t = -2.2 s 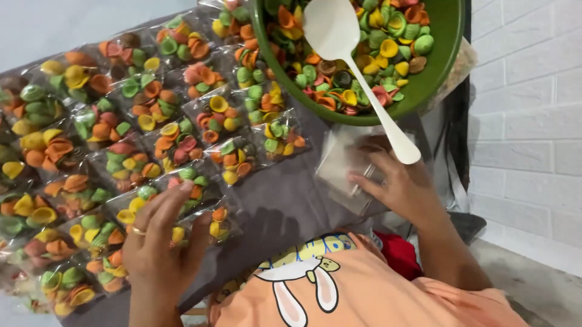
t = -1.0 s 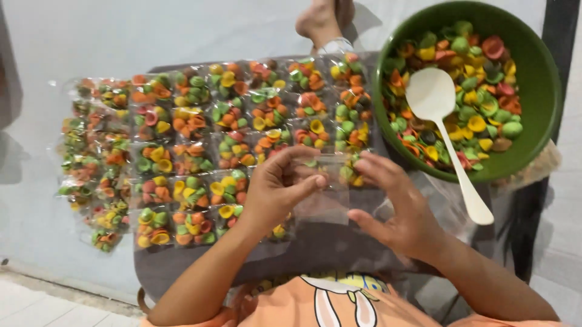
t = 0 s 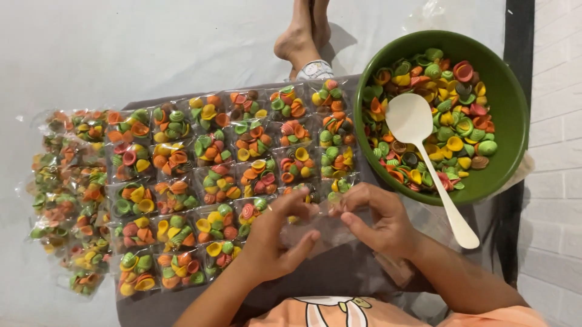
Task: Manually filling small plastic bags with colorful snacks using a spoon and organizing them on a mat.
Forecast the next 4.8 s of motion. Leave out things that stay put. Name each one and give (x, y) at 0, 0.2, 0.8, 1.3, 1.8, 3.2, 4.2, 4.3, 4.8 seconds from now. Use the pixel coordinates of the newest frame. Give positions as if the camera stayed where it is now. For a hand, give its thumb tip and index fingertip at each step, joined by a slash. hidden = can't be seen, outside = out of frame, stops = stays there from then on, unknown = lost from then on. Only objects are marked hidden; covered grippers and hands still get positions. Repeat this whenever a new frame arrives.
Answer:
small clear plastic bag: (323, 223) (321, 221) (318, 208) (320, 200) (299, 195) (321, 213) (310, 218) (311, 219) (297, 205)
left hand: (313, 235)/(304, 189) (323, 248)/(314, 183) (310, 218)/(311, 211) (314, 224)/(317, 213) (307, 206)/(295, 203) (325, 246)/(313, 181) (329, 260)/(319, 183) (317, 240)/(322, 191) (288, 217)/(307, 200)
right hand: (346, 221)/(348, 213) (337, 226)/(342, 217) (338, 225)/(337, 198) (339, 206)/(335, 189) (337, 212)/(340, 196) (334, 225)/(327, 220) (327, 232)/(318, 211) (329, 233)/(320, 210) (380, 247)/(384, 217)

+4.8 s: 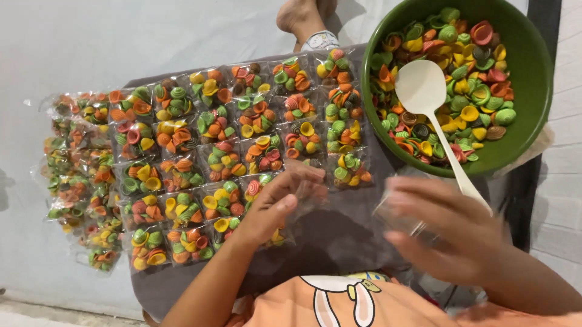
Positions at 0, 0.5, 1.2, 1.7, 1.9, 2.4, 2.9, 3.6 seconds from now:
white plastic spoon: (438, 129) (464, 127) (566, 64) (543, 70) (545, 74) (543, 85) (508, 121) (442, 159)
small clear plastic bag: (305, 184) (306, 186) (306, 188) (307, 188) (308, 187) (310, 186) (316, 181) (323, 182)
left hand: (295, 197)/(315, 179) (293, 193)/(318, 171) (297, 196)/(318, 175) (297, 193)/(318, 174) (298, 193)/(319, 174) (300, 195)/(324, 179) (308, 194)/(329, 174) (316, 196)/(329, 170)
right hand: (391, 231)/(397, 199) (500, 200)/(495, 166) outside outside outside outside outside (534, 138)/(508, 165)

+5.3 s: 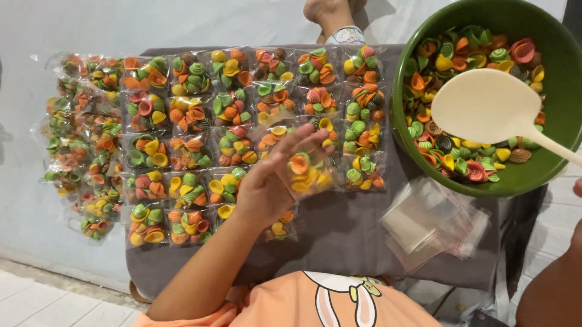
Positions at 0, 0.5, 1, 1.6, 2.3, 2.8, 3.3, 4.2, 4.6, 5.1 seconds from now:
white plastic spoon: hidden hidden (563, 136) (556, 114) (529, 129) (531, 143) (538, 162) (525, 185) (525, 169) (561, 166)
small clear plastic bag: (305, 163) (304, 163) (312, 166) (319, 163) (327, 169) (323, 169) (338, 180) (334, 170) (324, 166) (417, 113)
left hand: (280, 151)/(312, 122) (308, 175)/(311, 129) (314, 189)/(320, 147) (316, 195)/(321, 150) (323, 199)/(322, 167) (317, 191)/(320, 166) (330, 206)/(330, 174) (334, 201)/(324, 158) (316, 194)/(316, 158) (414, 129)/(412, 115)

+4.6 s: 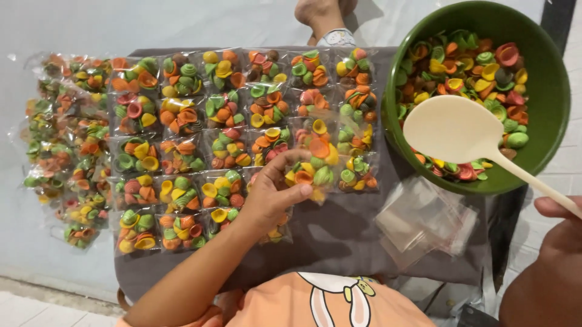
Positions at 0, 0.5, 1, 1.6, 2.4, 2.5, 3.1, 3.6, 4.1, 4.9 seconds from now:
white plastic spoon: (509, 166) (541, 163) outside (562, 144) (471, 115) stops
small clear plastic bag: (316, 163) (411, 110) (454, 97) (406, 77) (316, 144) (330, 157) (354, 154) (333, 163) (331, 167) (331, 171)
left hand: (309, 191)/(308, 156) (404, 125)/(402, 112) (428, 100)/(443, 74) (386, 92)/(397, 59) (324, 179)/(317, 140) (339, 186)/(329, 146) (325, 172)/(322, 160) (337, 216)/(333, 139) (335, 191)/(331, 162) (320, 173)/(321, 157)
right hand: (566, 209)/(561, 213) outside outside (576, 176)/(581, 171) (371, 230)/(380, 192) (348, 194)/(358, 163) (377, 162)/(382, 162) (355, 173)/(362, 170) (351, 173)/(353, 167) (343, 172)/(344, 162)

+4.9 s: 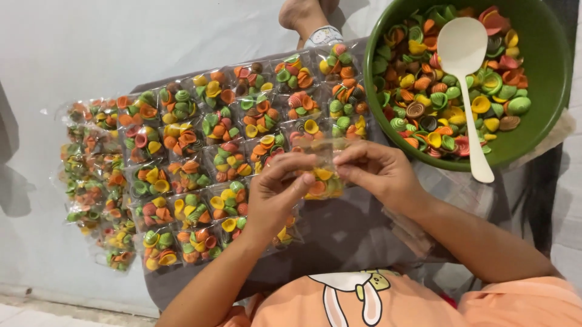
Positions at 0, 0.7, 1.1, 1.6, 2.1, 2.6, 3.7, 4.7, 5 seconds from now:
small clear plastic bag: (325, 173) (328, 185) (319, 193) (299, 198) (306, 196) (296, 201) (327, 197) (327, 197) hidden
left hand: (314, 176)/(313, 160) (321, 183)/(307, 178) (312, 189)/(306, 200) (304, 194)/(304, 170) (320, 215)/(314, 183) (309, 222)/(294, 181) (284, 236)/(277, 197) (368, 207)/(366, 198) (361, 220)/(352, 202)
right hand: (339, 171)/(338, 160) (358, 173)/(335, 184) (353, 182)/(325, 185) (335, 206)/(322, 199) (346, 200)/(353, 181) (343, 205)/(343, 167) (344, 219)/(344, 194) (373, 236)/(372, 218) (380, 246)/(398, 191)

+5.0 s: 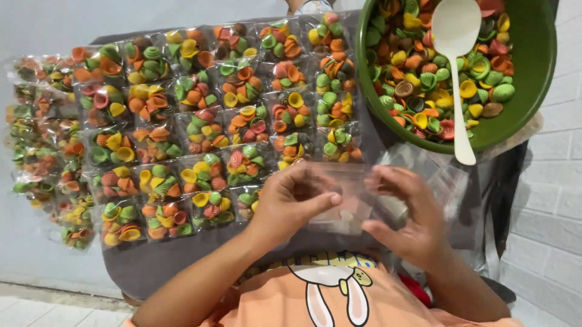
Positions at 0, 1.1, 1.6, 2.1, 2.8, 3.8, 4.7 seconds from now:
small clear plastic bag: (340, 195) (316, 190) (315, 186) (315, 186) (309, 183) (308, 191) (310, 185)
left hand: (340, 203)/(333, 184) (315, 188)/(318, 166) (318, 184)/(316, 165) (316, 185)/(312, 170) (314, 185)/(310, 166) (313, 189)/(308, 182) (319, 199)/(320, 177)
right hand: (358, 230)/(379, 173) (470, 215)/(487, 176) unknown

